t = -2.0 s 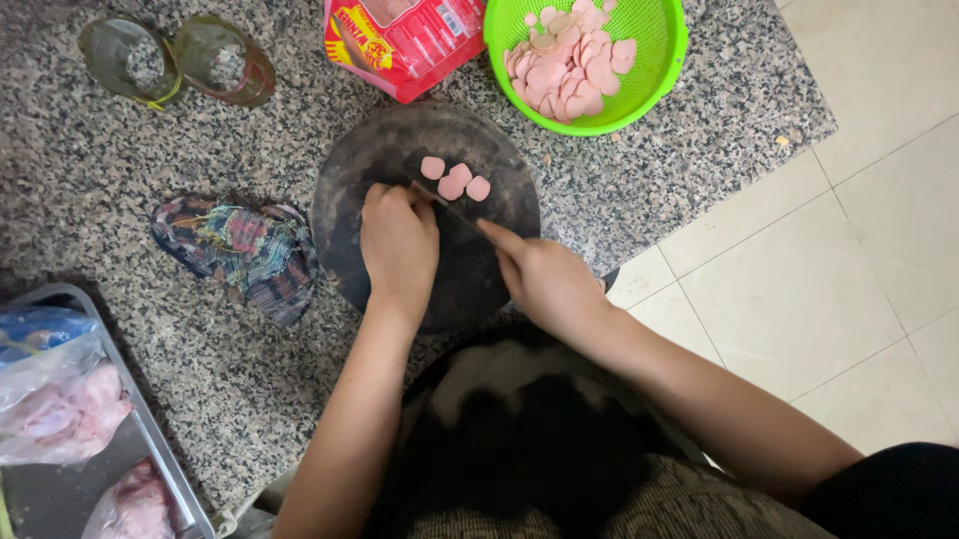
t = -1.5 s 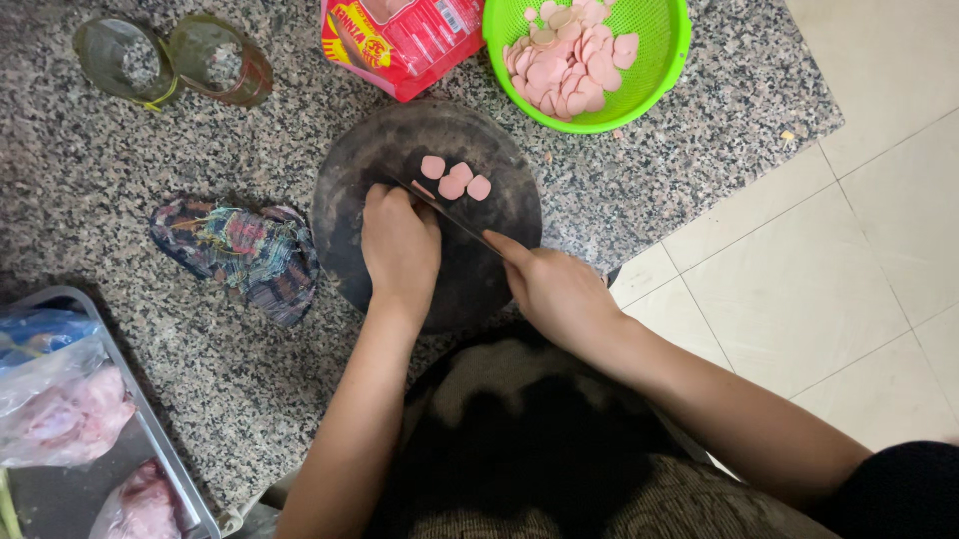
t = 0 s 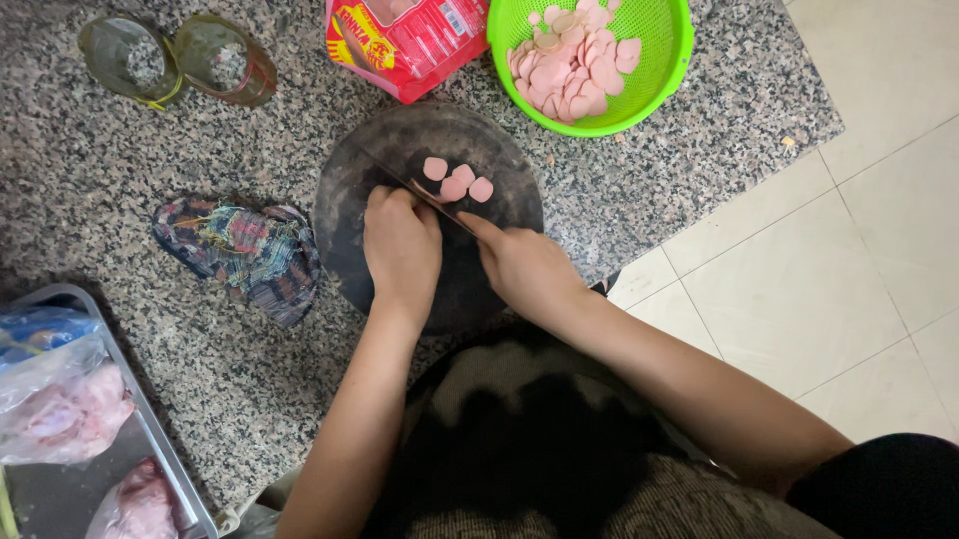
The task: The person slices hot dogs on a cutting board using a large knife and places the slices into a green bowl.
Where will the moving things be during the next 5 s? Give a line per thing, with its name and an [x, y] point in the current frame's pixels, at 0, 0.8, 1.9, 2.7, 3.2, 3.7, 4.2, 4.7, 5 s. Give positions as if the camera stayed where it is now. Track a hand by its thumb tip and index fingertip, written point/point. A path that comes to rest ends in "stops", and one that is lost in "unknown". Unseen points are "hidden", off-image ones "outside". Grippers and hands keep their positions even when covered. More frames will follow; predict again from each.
large kitchen knife: [424, 195] [457, 223] [459, 220] [437, 210] [461, 214] [455, 215] [413, 186] [450, 214] [448, 219]
right hand: [481, 246]/[463, 212] [516, 278]/[498, 239] [512, 268]/[492, 230] [485, 252]/[468, 221] [502, 258]/[486, 225] [509, 269]/[493, 237] [470, 241]/[452, 212] [507, 271]/[486, 235] [509, 274]/[488, 241]

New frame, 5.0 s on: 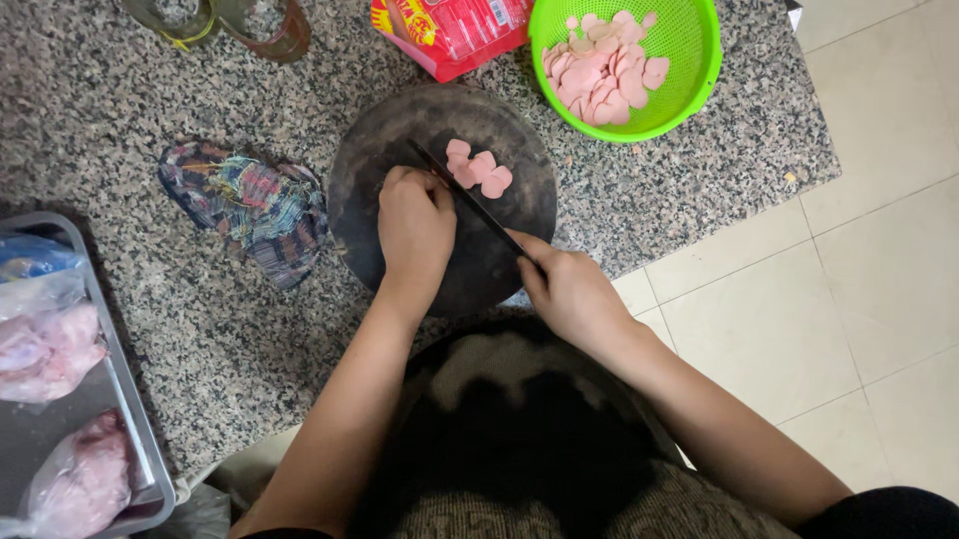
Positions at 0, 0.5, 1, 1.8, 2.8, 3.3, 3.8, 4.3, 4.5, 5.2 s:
large kitchen knife: [470, 202] [456, 185] [444, 172] [467, 196] [434, 164] [474, 175] [473, 204] [482, 202] [479, 205] [475, 208]
right hand: [523, 264]/[506, 230] [506, 248]/[489, 216] [492, 235]/[478, 205] [515, 258]/[500, 229] [483, 226]/[474, 200] [518, 245]/[505, 217] [519, 262]/[506, 234] [528, 266]/[517, 237] [528, 269]/[519, 242] [525, 264]/[508, 234]

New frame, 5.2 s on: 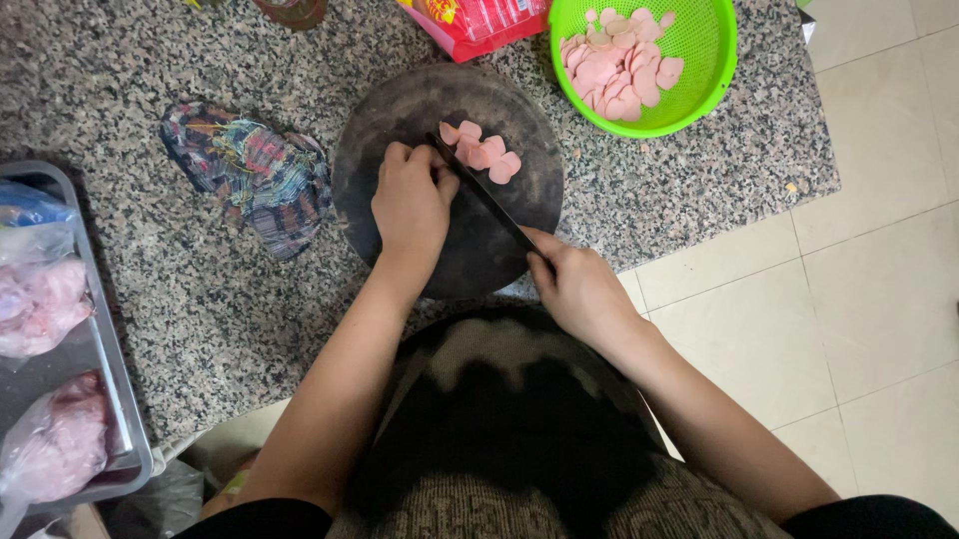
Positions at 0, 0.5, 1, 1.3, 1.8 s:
large kitchen knife: [485, 198] [476, 188] [485, 185] [505, 187] [502, 184]
left hand: [446, 172]/[437, 169] [448, 173]/[437, 168] [421, 165]/[408, 164] [347, 112]/[331, 121] [452, 195]/[446, 141]
right hand: [530, 257]/[515, 226] [523, 247]/[509, 216] [530, 247]/[517, 219] [544, 255]/[536, 219] [550, 255]/[546, 206]

